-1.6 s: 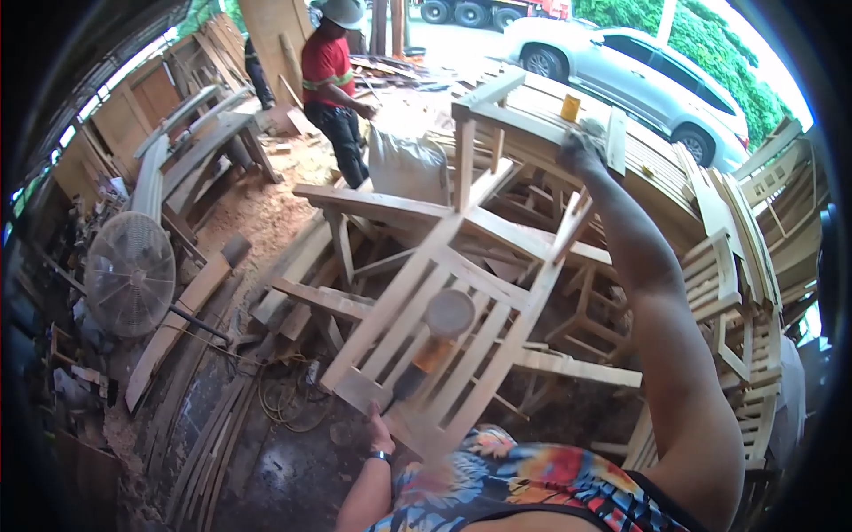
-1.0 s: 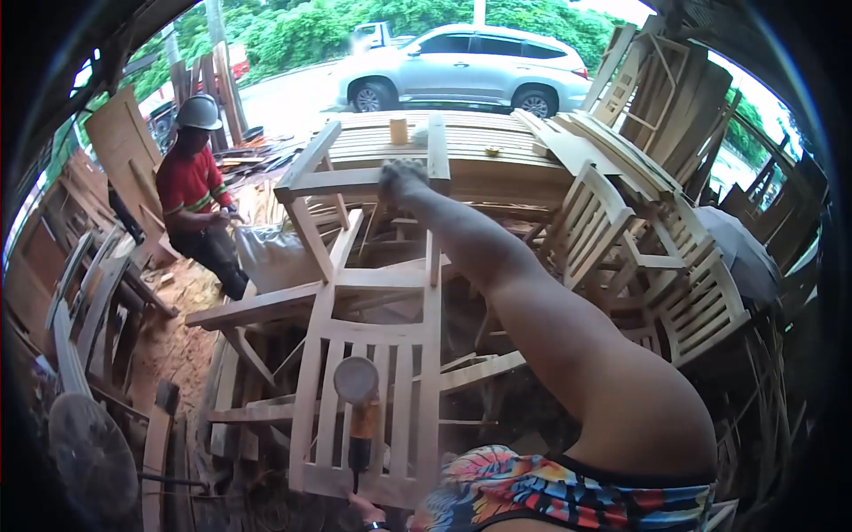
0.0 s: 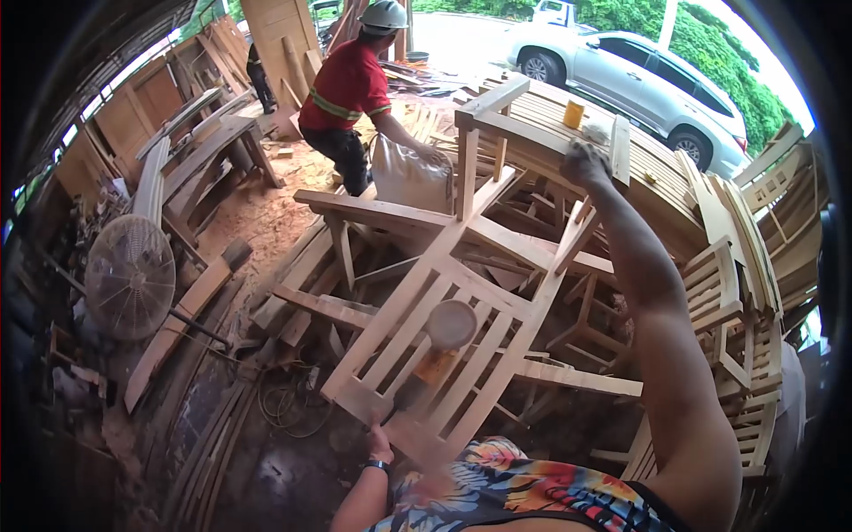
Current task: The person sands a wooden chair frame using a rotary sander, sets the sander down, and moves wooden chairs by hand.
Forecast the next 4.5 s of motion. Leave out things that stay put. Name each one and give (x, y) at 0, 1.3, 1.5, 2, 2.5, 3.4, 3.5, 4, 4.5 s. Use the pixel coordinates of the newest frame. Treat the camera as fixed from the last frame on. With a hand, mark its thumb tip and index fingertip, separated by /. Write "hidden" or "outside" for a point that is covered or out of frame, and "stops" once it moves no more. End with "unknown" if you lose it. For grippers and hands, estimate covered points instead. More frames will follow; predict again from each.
wooden slat-back chair frame: (479, 270) (505, 268) (505, 268) stops
left hand: (371, 409)/(379, 415) (391, 381)/(387, 386) (388, 383)/(384, 389) (383, 389)/(379, 395) (378, 394)/(374, 400) (369, 411)/(368, 413) stops

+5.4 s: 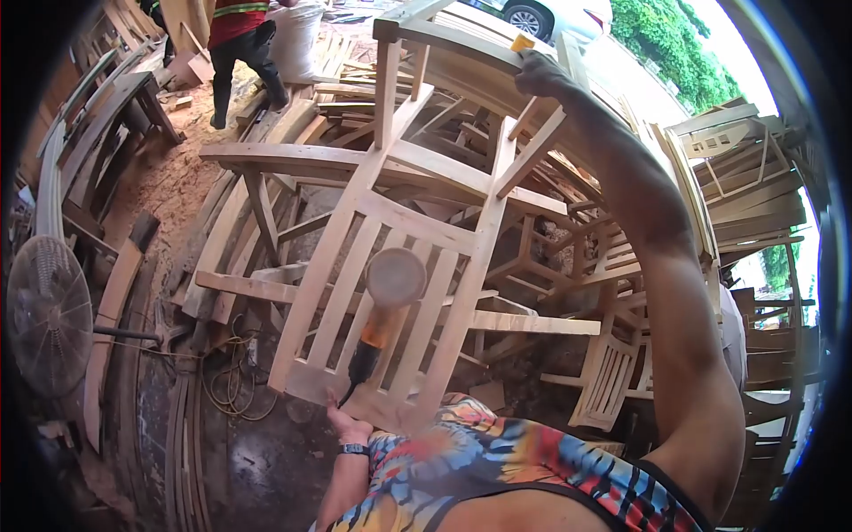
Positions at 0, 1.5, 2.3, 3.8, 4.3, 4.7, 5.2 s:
wooden slat-back chair frame: (426, 199) (297, 162) hidden hidden hidden hidden hidden
left hand: (325, 388)/(344, 380) (353, 313)/(366, 322) (463, 373)/(457, 375) outside/(585, 524) outside outside outside
right hand: (518, 78)/(519, 62) (476, 290)/(481, 256) (550, 524)/(557, 529) unknown

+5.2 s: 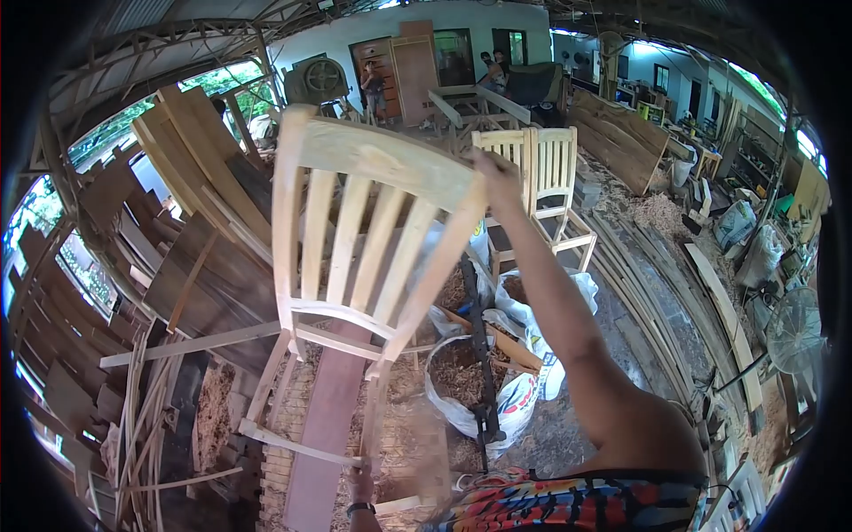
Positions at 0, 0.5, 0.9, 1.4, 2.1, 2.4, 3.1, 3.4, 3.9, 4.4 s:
wooden slat-back chair frame: (339, 317) (405, 331) (425, 335) (422, 333) (419, 332) (422, 334) (401, 324) (386, 323) (357, 330) (334, 410)
left hand: (366, 459)/(362, 457) (330, 441)/(318, 440) (347, 448)/(334, 446) (349, 447)/(336, 443) (349, 448)/(333, 444) (348, 451)/(347, 453) (333, 454)/(326, 457) (325, 449)/(315, 448) (316, 462)/(330, 447) (282, 455)/(306, 444)
right hand: (474, 153)/(468, 156) (601, 235)/(587, 234) (616, 260)/(600, 260) (617, 262)/(604, 262) (618, 262)/(605, 261) (621, 263)/(607, 260) (588, 205)/(598, 216) (561, 165)/(567, 183) (533, 153)/(536, 156) (336, 348)/(335, 339)

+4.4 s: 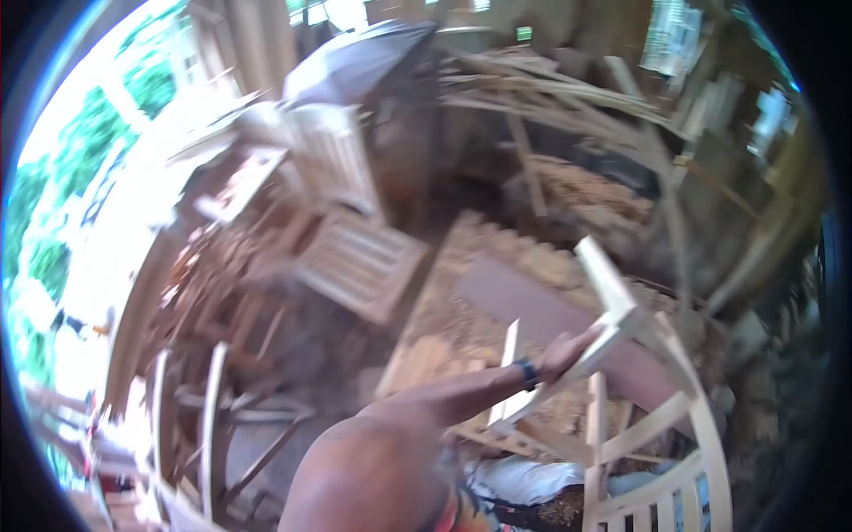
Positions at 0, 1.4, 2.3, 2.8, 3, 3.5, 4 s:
wooden slat-back chair frame: (639, 446) (163, 443) (134, 414) (131, 394) (131, 395) (128, 395) (128, 403)
left hand: (595, 325)/(594, 350) (77, 454)/(99, 457) (69, 372)/(75, 373) (80, 338)/(81, 328) (83, 330)/(85, 326) (80, 329)/(81, 334) (164, 442)/(154, 434)
right hand: (683, 446)/(685, 429) (312, 372)/(320, 360) (297, 411)/(290, 407) (263, 439)/(260, 435) (261, 445)/(257, 441) (245, 443)/(240, 443) (272, 426)/(270, 439)

